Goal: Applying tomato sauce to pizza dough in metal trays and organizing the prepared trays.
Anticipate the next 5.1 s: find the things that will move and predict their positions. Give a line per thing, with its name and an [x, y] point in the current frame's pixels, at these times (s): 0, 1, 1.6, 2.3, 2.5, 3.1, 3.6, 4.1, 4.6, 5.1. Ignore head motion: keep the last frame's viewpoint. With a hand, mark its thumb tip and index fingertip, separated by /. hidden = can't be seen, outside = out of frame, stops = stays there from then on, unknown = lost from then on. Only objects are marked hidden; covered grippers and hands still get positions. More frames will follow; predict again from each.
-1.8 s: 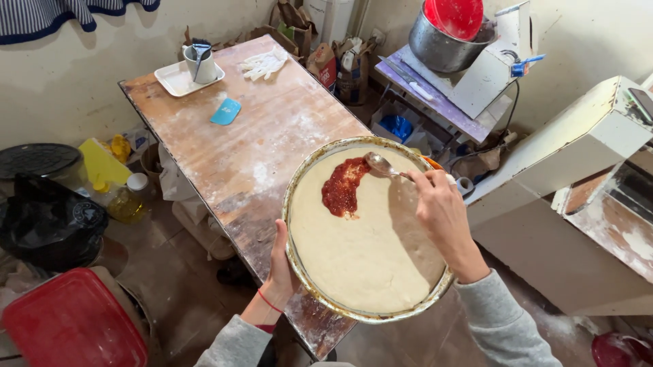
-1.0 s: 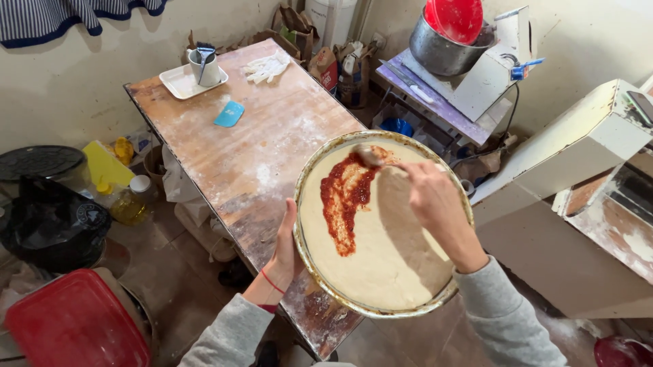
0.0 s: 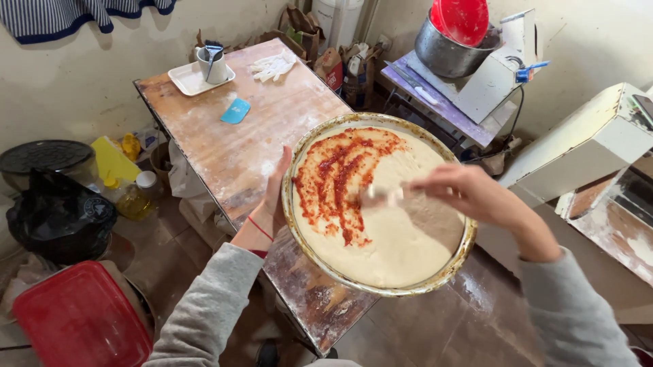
round metal tray with pizza dough: [379, 204] [383, 207] [379, 215] [280, 202] [289, 208] [323, 210] [333, 230] [344, 254] [318, 200] [324, 199]
metal spoon: [396, 194] [387, 239] [408, 154] [440, 192] [420, 209] [430, 192] [413, 205] [364, 161] [403, 226] [407, 183]
left hand: [287, 145]/[329, 151] [295, 141]/[335, 153] [293, 147]/[337, 157] [193, 208]/[228, 189] [203, 215]/[237, 196] [236, 201]/[271, 191] [233, 193]/[279, 191] [246, 197]/[289, 201] [216, 191]/[261, 178] [223, 188]/[266, 174]
right hand: [425, 198]/[405, 186] [407, 226]/[386, 226] [435, 163]/[420, 150] [457, 200]/[444, 193] [426, 210]/[419, 203] [451, 205]/[442, 191] [456, 205]/[433, 197] [400, 156]/[375, 150] [442, 238]/[418, 221] [436, 204]/[420, 184]

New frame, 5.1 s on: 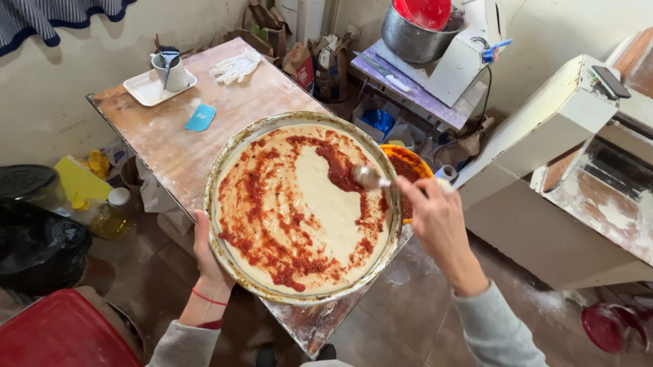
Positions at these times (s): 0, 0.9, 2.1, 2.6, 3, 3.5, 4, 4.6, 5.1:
round metal tray with pizza dough: [303, 208] [316, 222] [320, 219] [333, 224] [324, 221] [322, 216] [333, 228] [261, 204] [318, 192]
metal spoon: [386, 182] [346, 212] [308, 227] [295, 209] [296, 234] [309, 307] [339, 176] [407, 199] [409, 233]
left hand: [195, 209]/[241, 189] [211, 202]/[255, 192] [219, 189]/[267, 184] [233, 189]/[279, 184] [224, 190]/[269, 185] [220, 191]/[268, 181] [239, 205]/[278, 196] [191, 240]/[211, 217] [284, 254]/[287, 223]
right hand: [417, 202]/[400, 183] [395, 199]/[382, 199] [385, 210]/[361, 200] [370, 191]/[343, 184] [386, 218]/[356, 205] [400, 243]/[377, 240] [381, 180]/[362, 167] [422, 209]/[418, 197] [396, 237]/[376, 222]

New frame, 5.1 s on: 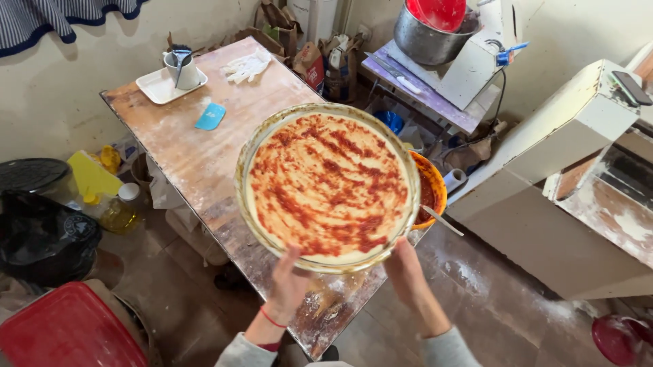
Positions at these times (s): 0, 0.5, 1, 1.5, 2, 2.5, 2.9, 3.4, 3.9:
round metal tray with pizza dough: [328, 188] [341, 214] [311, 192] [312, 192] [320, 191] [332, 193] [366, 207] [643, 351] hidden
left hand: [292, 246]/[296, 217] [253, 221]/[289, 203] [294, 256]/[301, 236] [295, 261]/[300, 233] [299, 259]/[305, 235] [306, 258]/[313, 231] [309, 252]/[329, 236] [423, 265]/[490, 263] outside
right hand: [403, 236]/[384, 220] [436, 188]/[414, 193] [388, 226]/[391, 223] [383, 223]/[389, 221] [395, 215]/[401, 214] [415, 235]/[423, 220] [468, 262]/[453, 249] outside unknown

